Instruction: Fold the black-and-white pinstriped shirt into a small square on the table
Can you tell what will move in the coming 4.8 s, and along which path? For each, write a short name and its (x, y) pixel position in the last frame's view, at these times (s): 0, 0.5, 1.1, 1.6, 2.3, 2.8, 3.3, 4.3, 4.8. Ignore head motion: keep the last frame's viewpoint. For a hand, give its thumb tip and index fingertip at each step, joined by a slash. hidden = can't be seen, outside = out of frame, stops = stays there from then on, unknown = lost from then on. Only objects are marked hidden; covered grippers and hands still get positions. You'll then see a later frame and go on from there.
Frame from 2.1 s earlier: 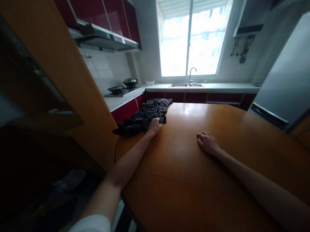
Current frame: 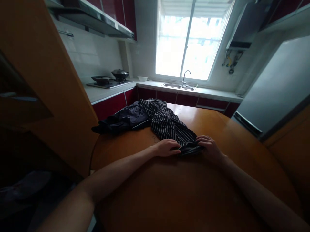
black-and-white pinstriped shirt: (169, 125) (171, 150) (175, 155) (182, 156) (185, 158) (180, 152) (184, 151) (186, 166) (185, 162)
left hand: (180, 152)/(182, 150) (170, 137)/(172, 131) (177, 149)/(182, 142) (174, 141)/(176, 141) (170, 143)/(177, 141) (148, 125)/(150, 125) (139, 120)/(142, 114) (175, 148)/(175, 150) (161, 137)/(161, 137)
right hand: (202, 148)/(196, 149) (192, 168)/(182, 169) (188, 144)/(186, 144) (208, 153)/(209, 155) (204, 147)/(201, 142) (227, 144)/(223, 143) (241, 145)/(242, 142) (208, 157)/(203, 158) (215, 150)/(215, 151)

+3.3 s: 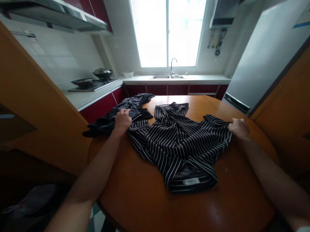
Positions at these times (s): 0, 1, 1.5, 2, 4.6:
black-and-white pinstriped shirt: (178, 139) (180, 151) (180, 148) (182, 148) (182, 146)
left hand: (130, 117)/(131, 111) (167, 137)/(169, 139) (155, 129)/(154, 129) (145, 133)/(139, 136) (157, 104)/(156, 104)
right hand: (230, 123)/(231, 119) (199, 139)/(196, 141) (207, 131)/(207, 133) (219, 135)/(222, 134) (207, 110)/(207, 111)

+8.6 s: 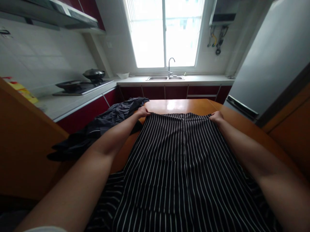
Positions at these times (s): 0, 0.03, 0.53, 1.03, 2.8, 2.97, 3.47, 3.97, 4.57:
black-and-white pinstriped shirt: (180, 169) (180, 168) (179, 167) (181, 167) (183, 166) (183, 166) (183, 166) (185, 167) (186, 167)
left hand: (152, 116)/(149, 116) (153, 115)/(149, 115) (155, 116)/(153, 115) (154, 115)/(153, 114) (159, 112)/(159, 106) (173, 115)/(174, 111) (176, 119)/(176, 114) stops
right hand: (210, 118)/(210, 116) (210, 118)/(210, 116) (185, 114)/(184, 114) (181, 110)/(180, 107) (207, 113)/(208, 111) (189, 113)/(189, 111) (184, 113)/(185, 114) unknown

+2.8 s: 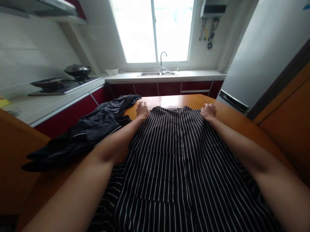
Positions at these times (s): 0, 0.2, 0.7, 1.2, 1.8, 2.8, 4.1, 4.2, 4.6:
left hand: (152, 109)/(151, 103) (167, 112)/(167, 107) (170, 116)/(169, 111) (171, 116)/(170, 112) (171, 116)/(170, 113) (171, 116)/(170, 113) (169, 115)/(164, 107) (168, 114)/(161, 107) (161, 111)/(158, 107)
right hand: (201, 108)/(202, 106) (183, 110)/(183, 107) (178, 109)/(179, 110) unknown

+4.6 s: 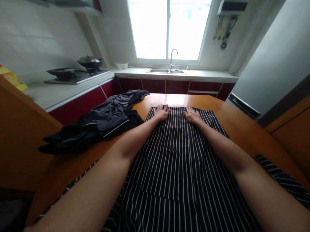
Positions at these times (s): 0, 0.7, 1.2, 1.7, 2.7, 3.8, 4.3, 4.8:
left hand: (169, 109)/(166, 105) (160, 109)/(157, 103) (173, 111)/(171, 107) (175, 117)/(174, 110) (175, 135)/(176, 125) (153, 110)/(148, 110) (152, 103)/(150, 104) (153, 105)/(151, 101)
right hand: (184, 111)/(186, 109) (183, 112)/(186, 109) (184, 112)/(186, 109) (186, 116)/(184, 110) (190, 154)/(190, 137) (213, 120)/(217, 122) unknown

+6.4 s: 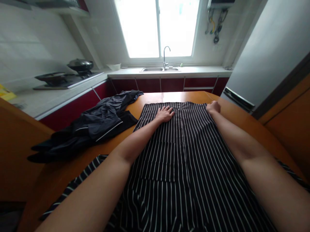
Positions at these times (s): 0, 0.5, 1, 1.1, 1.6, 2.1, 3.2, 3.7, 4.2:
right hand: (203, 104)/(205, 104) (206, 107)/(209, 110) unknown

